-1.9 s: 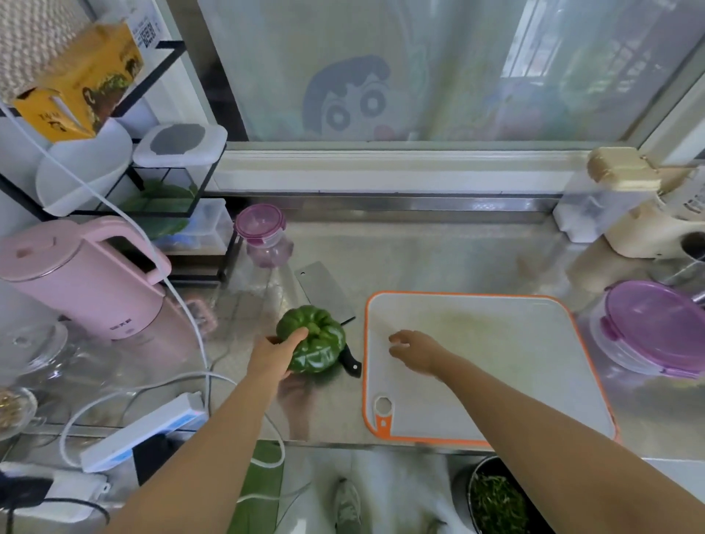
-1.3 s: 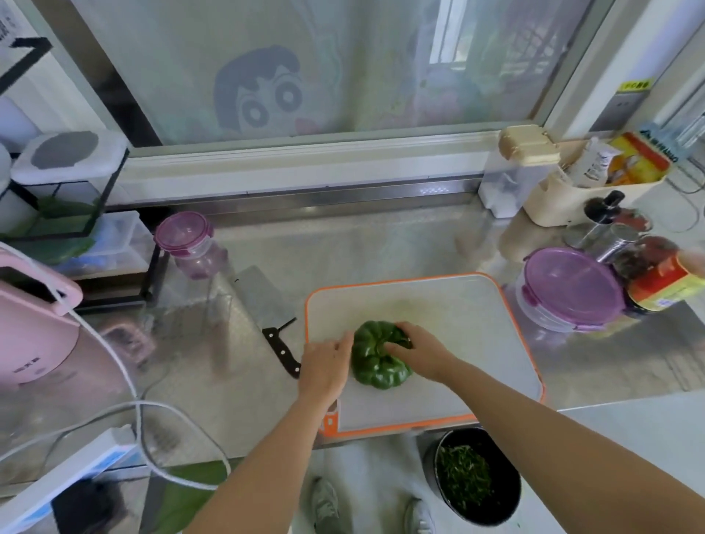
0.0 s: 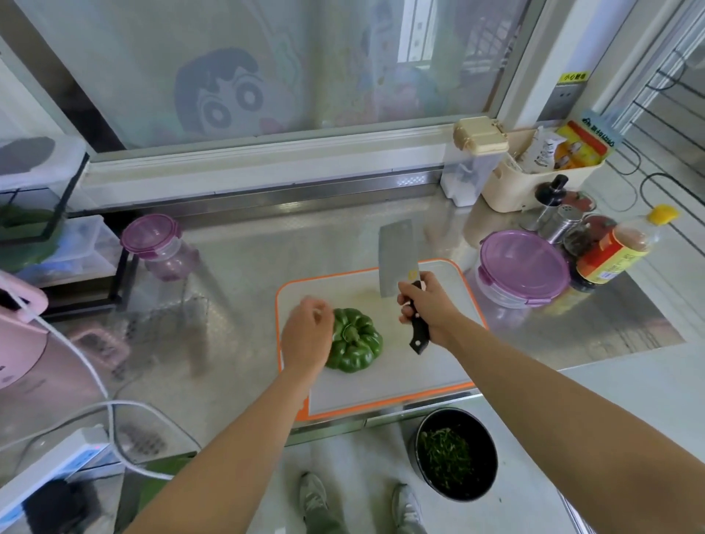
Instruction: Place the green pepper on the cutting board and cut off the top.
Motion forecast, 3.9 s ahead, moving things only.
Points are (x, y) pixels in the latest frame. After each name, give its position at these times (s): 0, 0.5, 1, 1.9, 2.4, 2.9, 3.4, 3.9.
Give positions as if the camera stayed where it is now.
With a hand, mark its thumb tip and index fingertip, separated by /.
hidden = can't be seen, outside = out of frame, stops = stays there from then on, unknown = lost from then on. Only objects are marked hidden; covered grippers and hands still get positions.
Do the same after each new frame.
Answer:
green bell pepper: (352, 340) (348, 316) (366, 315) stops
cleaver with black handle: (401, 270) (384, 280) (394, 272) (409, 290) (406, 295) (400, 296) (404, 297) (407, 298)
left hand: (327, 304)/(330, 310) (339, 312)/(321, 305) (353, 300)/(337, 307) (355, 309)/(351, 315) stops
right hand: (400, 284)/(405, 281) (399, 301)/(406, 306) (410, 286)/(412, 291) (404, 284)/(401, 271) (391, 291)/(394, 277) (386, 299)/(395, 290) (387, 298)/(399, 291) (392, 295)/(404, 294)

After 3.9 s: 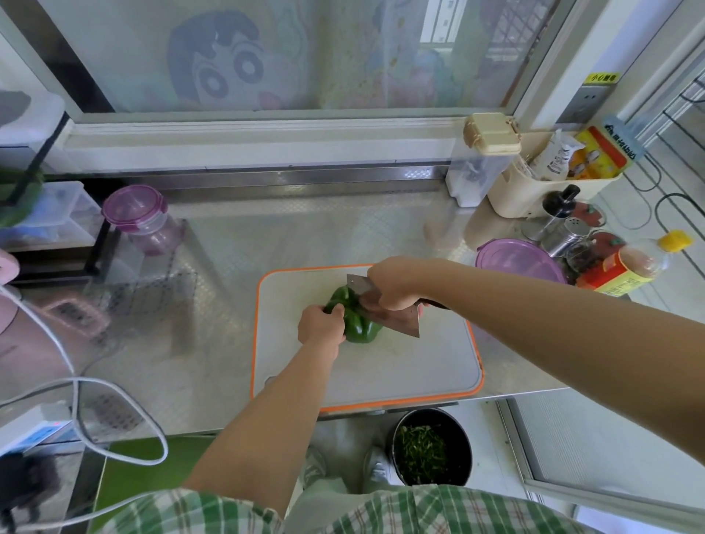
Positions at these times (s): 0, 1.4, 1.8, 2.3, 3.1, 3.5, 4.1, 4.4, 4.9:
green bell pepper: (354, 315) (368, 313) (362, 308) stops
cleaver with black handle: (388, 307) (403, 290) (407, 309) (396, 312) (392, 316) (389, 316) (394, 320) (393, 322) (396, 325)
left hand: (338, 306)/(333, 312) (356, 313)/(337, 295) (347, 303)/(339, 297) stops
right hand: (375, 299)/(388, 299) (407, 279)/(405, 265) (387, 299)/(403, 288) (378, 301)/(389, 288) (386, 310)/(389, 300) (389, 311)/(388, 306) (387, 305)/(387, 300) (389, 306)/(389, 306) (384, 306)/(391, 309)

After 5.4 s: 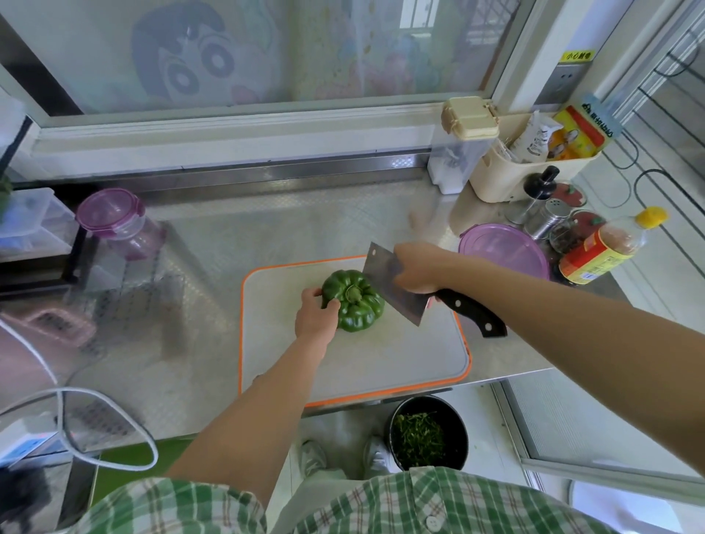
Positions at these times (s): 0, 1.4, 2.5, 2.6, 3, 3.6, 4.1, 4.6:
cleaver with black handle: (399, 286) (382, 286) (393, 301) (393, 300) (392, 299) (394, 304) (393, 306) (393, 296)
left hand: (334, 299)/(323, 290) (346, 286)/(333, 277) (346, 289)/(333, 277) (345, 288)/(333, 276) (347, 287)/(333, 277) (347, 288)/(332, 276) (347, 289)/(330, 280) (342, 296)/(317, 301)
right hand: (403, 279)/(402, 272) (392, 276)/(380, 261) (389, 283)/(380, 277) (387, 283)/(379, 276) (386, 282)/(382, 279) (388, 283)/(391, 287) (392, 285)/(395, 290) (392, 282)/(382, 274)

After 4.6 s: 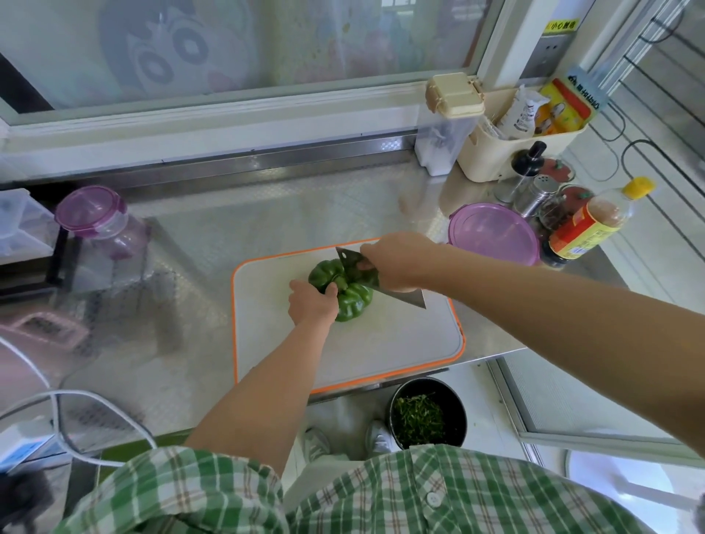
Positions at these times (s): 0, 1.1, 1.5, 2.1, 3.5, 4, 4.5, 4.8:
cleaver with black handle: (383, 281) (389, 296) (386, 292) (382, 294) (375, 296) stops
left hand: (334, 283)/(309, 290) (351, 285)/(332, 284) (351, 284)/(333, 284) (350, 285)/(333, 286) (341, 288)/(316, 297) stops
right hand: (382, 267)/(372, 259) (388, 282)/(384, 275) (391, 274)/(394, 280) (393, 285)/(391, 298) (380, 283)/(378, 295) (378, 275)/(384, 285) (369, 279)/(378, 285) (374, 280)/(382, 287)

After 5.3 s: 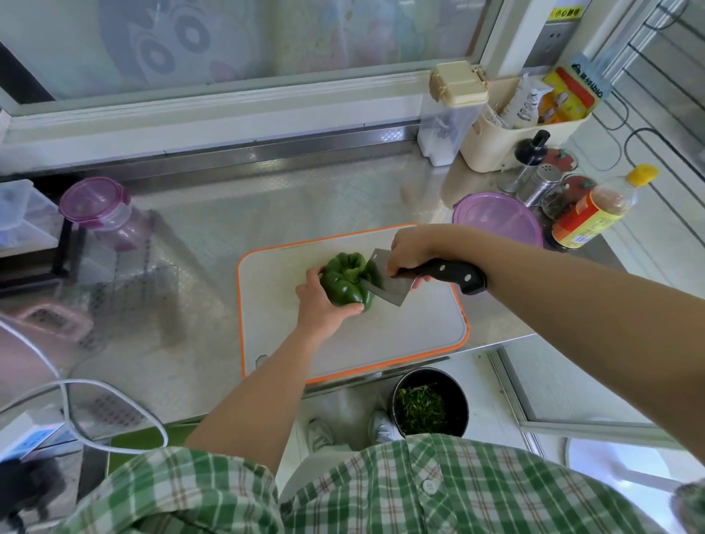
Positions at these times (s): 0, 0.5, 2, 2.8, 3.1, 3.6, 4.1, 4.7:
green bell pepper: (347, 281) (327, 265) (328, 270) (332, 272) (332, 270) (336, 265) stops
cleaver with black handle: (391, 276) (383, 265) (382, 261) (383, 269) (379, 269) (365, 260) (366, 254) (353, 242)
left hand: (362, 304)/(326, 271) (338, 269)/(303, 261) (338, 278)/(311, 250) (337, 268)/(315, 252) (335, 264)/(312, 250) (337, 248)/(315, 240) (338, 244)/(323, 246) (327, 233)/(317, 245)
right hand: (394, 270)/(400, 276) (384, 257)/(384, 253) (385, 259)/(381, 246) (372, 266)/(383, 265) (381, 264)/(385, 262) (382, 266)/(375, 251) (391, 260)/(381, 245) (376, 252)/(366, 239)

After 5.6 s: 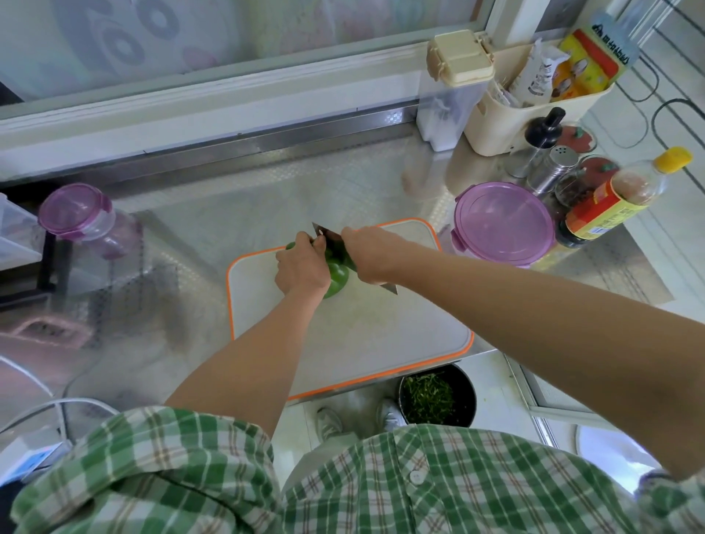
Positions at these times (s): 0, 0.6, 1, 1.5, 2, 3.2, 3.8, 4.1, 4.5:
green bell pepper: (327, 269) (328, 269) (328, 270) (327, 268) (322, 281) (320, 274) (320, 273) (322, 271) (309, 279)
cleaver with black handle: (344, 252) (335, 250) (334, 249) (334, 247) (345, 265) (333, 258) (324, 252) (332, 251) (338, 257)
left hand: (314, 234)/(308, 250) (311, 234)/(308, 249) (310, 232)/(309, 249) (309, 228)/(309, 246) (319, 257)/(293, 255) (312, 246)/(294, 248) (311, 245)/(293, 248) (314, 242)/(294, 245) (295, 254)/(282, 247)
right hand: (362, 252)/(353, 238) (371, 269)/(354, 252) (371, 271)/(353, 254) (368, 264)/(353, 249) (367, 274)/(358, 255) (360, 275)/(349, 262) (354, 276)/(343, 260) (362, 271)/(350, 257) (359, 268)/(354, 250)

